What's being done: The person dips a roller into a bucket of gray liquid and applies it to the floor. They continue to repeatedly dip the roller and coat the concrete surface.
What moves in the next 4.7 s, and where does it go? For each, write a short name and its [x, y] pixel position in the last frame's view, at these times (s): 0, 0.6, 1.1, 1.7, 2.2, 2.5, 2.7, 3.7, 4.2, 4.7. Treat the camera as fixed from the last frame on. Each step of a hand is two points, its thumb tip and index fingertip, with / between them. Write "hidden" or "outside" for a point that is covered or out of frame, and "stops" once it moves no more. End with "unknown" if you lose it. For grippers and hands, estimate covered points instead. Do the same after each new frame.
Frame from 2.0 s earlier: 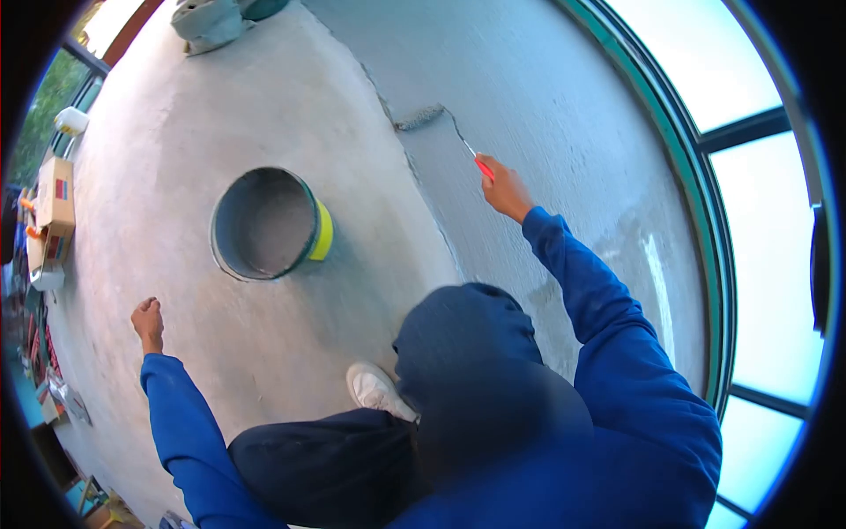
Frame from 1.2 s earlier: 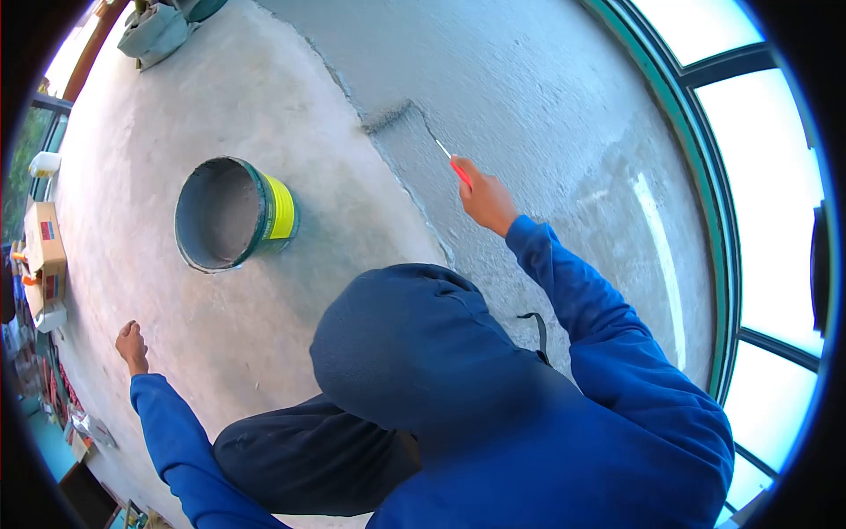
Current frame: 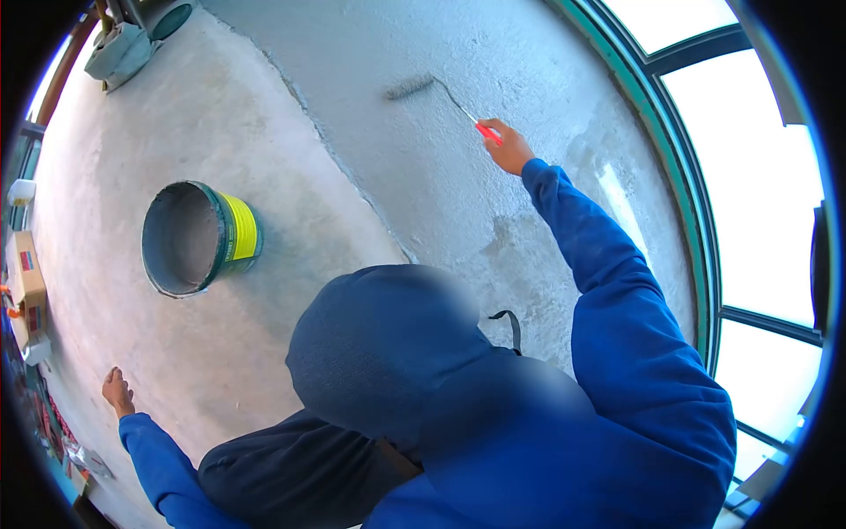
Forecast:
small paint roller with red handle: [451, 99] [567, 221] [442, 66] outside [424, 72] [521, 189] [539, 214] [404, 95] [305, 8] [382, 98]
left hand: [116, 369]/[115, 364] [116, 344]/[116, 341] [125, 359]/[125, 356] [133, 358]/[133, 356] [124, 340]/[123, 337] [120, 331]/[120, 328] [118, 323]/[118, 319] [127, 339]/[126, 336] [135, 343]/[134, 340] [128, 334]/[127, 331]
right hand: [488, 142]/[485, 126] [599, 265]/[598, 253] [484, 100]/[483, 91] [366, 1]/outside [467, 97]/[463, 90] [562, 234]/[562, 222] [580, 253]/[581, 255] [444, 116]/[446, 129] [323, 16]/[332, 26] [425, 124]/[427, 135]

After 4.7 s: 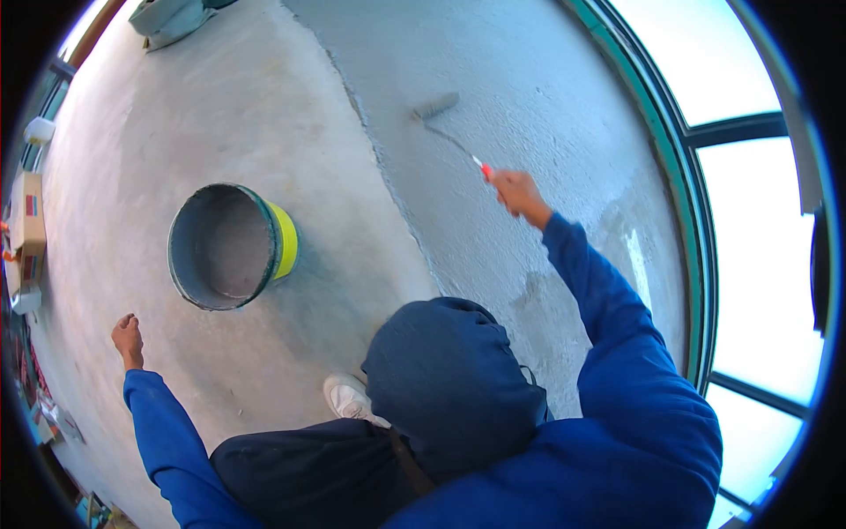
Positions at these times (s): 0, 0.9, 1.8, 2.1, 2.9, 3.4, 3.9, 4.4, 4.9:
small paint roller with red handle: [452, 138] [473, 214] [558, 301] [522, 195] [459, 90] [581, 273] [665, 509] [689, 518] [740, 418]
dark green bucket with yellow label: [233, 246] [233, 246] [233, 246] [233, 246] [229, 252] [224, 240] [235, 253] [307, 405] [563, 488]
left hand: [132, 318]/[131, 314] [122, 311]/[122, 306] [118, 307]/[117, 301] [120, 294]/[121, 293] [161, 210]/[180, 228] [167, 216]/[176, 225] [196, 247]/[193, 257] [249, 446]/[248, 460] outside
right hand: [491, 176]/[489, 186] [511, 253]/[509, 260] [590, 341]/[584, 349] [560, 233]/[554, 244] [500, 106]/[498, 127] [620, 304]/[618, 328] outside outside [746, 437]/[738, 449]

